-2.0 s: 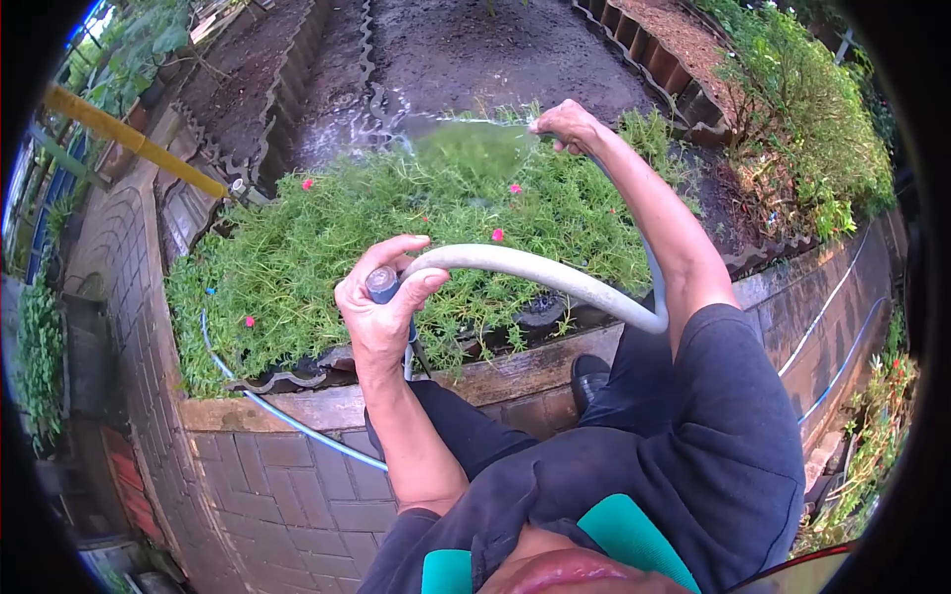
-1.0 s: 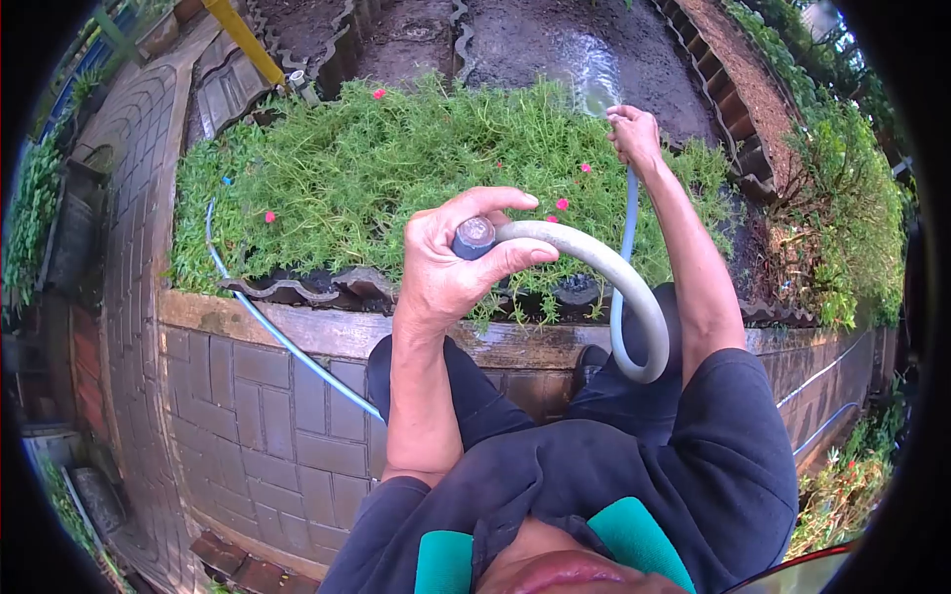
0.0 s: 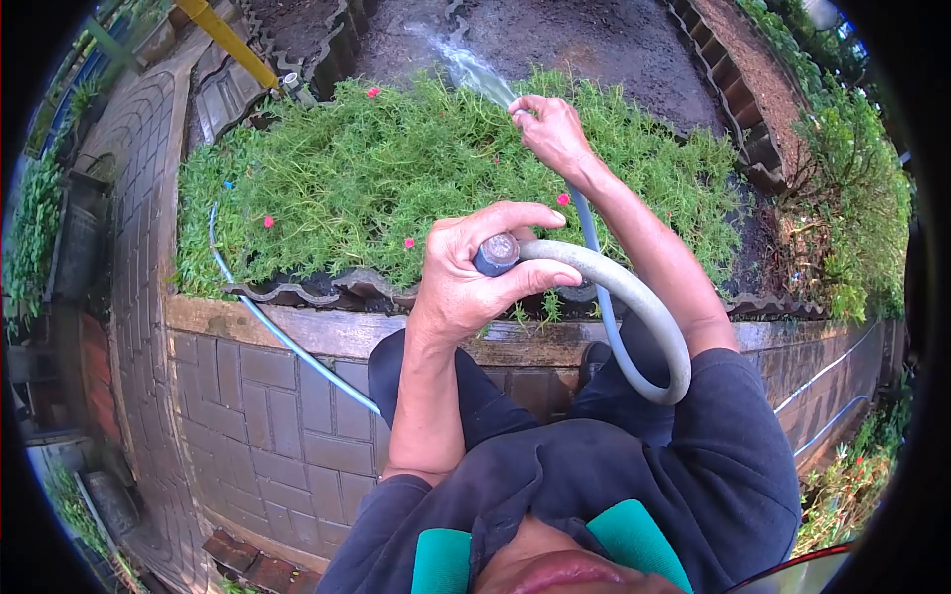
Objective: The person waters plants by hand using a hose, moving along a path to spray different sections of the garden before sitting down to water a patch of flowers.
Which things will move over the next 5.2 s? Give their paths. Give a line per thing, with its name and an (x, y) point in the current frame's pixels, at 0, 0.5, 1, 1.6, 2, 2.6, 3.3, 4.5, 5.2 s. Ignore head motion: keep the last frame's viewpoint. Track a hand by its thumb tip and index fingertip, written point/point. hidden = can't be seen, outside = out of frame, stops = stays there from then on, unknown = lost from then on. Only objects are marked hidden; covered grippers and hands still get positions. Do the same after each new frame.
grey-blue garden hose: (636, 294) (634, 299) (631, 302) (619, 299) (616, 280) (605, 299) (739, 219) (690, 272) (687, 258)
garden tool with dark blue handle: (498, 254) (492, 261) (490, 264) (476, 269) (455, 269) (440, 276) (533, 213) (604, 238) (598, 217)
left hand: (569, 277)/(554, 222) (563, 285)/(551, 227) (562, 293)/(549, 225) (550, 297)/(534, 227) (531, 285)/(503, 215) (531, 277)/(488, 205) (631, 230)/(599, 93) (651, 270)/(649, 179) (645, 246)/(635, 162)
right hand: (520, 115)/(515, 115) (510, 113)/(501, 114) (499, 111)/(489, 113) (482, 110)/(476, 110) (476, 110)/(472, 109) (540, 61)/(535, 60) (517, 46)/(508, 46) (586, 55)/(579, 50) (581, 59)/(576, 55)

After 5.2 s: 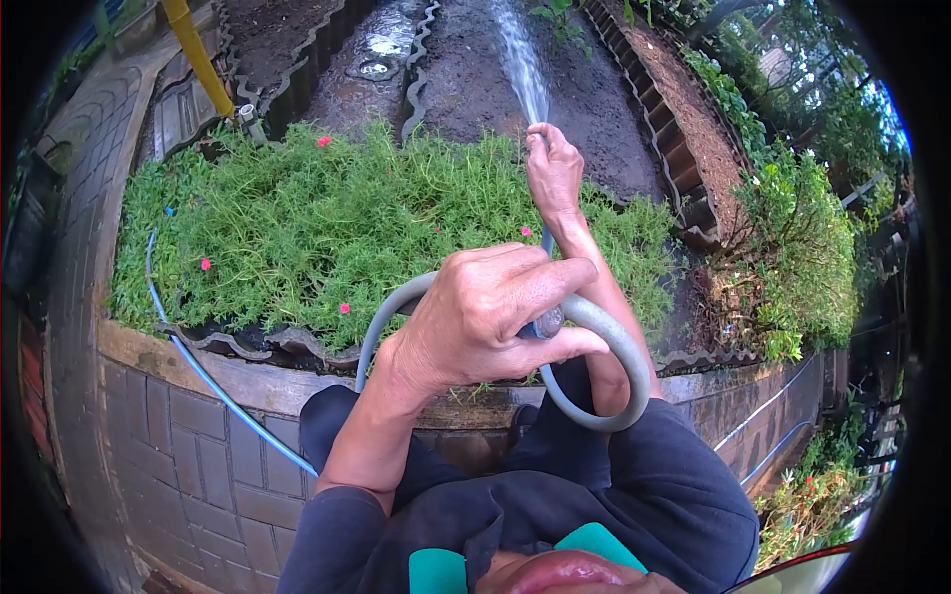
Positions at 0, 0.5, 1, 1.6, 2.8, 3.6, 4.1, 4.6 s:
grey-blue garden hose: (624, 345) (622, 354) (614, 372) (611, 361) (605, 345) (606, 342) (607, 345) (613, 346)
garden tool with dark blue handle: (545, 322) (540, 325) (556, 341) (540, 330) (528, 327) (526, 331) (528, 329) (540, 324)
left hand: (588, 348)/(588, 272) (588, 353)/(593, 272) (598, 363)/(614, 294) (592, 356)/(595, 280) (577, 352)/(579, 267) (574, 355)/(574, 273) (571, 356)/(569, 275) (580, 357)/(579, 275)
right hand: (538, 136)/(533, 131) (538, 132)/(533, 128) (537, 132)/(532, 127) (530, 132)/(526, 127) (511, 139)/(510, 132) (510, 140)/(508, 133) (504, 147)/(496, 144) (519, 147)/(511, 143)

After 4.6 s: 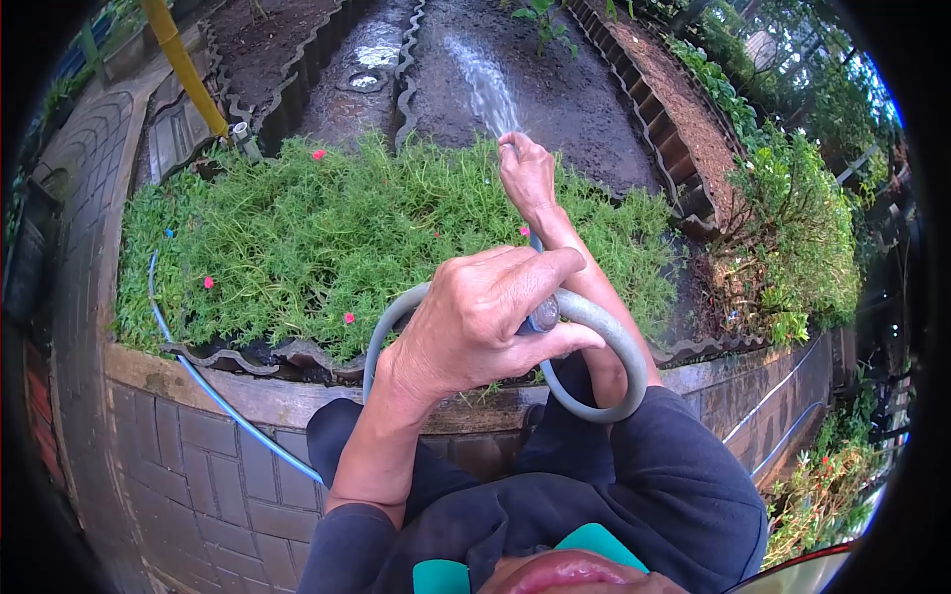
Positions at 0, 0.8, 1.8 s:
grey-blue garden hose: (618, 336) (617, 338) (582, 334)
garden tool with dark blue handle: (542, 315) (552, 314) (510, 275)
left hand: (585, 345)/(577, 263) (569, 320)/(579, 262) (548, 290)/(550, 232)
right hand: (512, 146)/(503, 143) (534, 136)/(530, 132) (588, 175)/(581, 173)

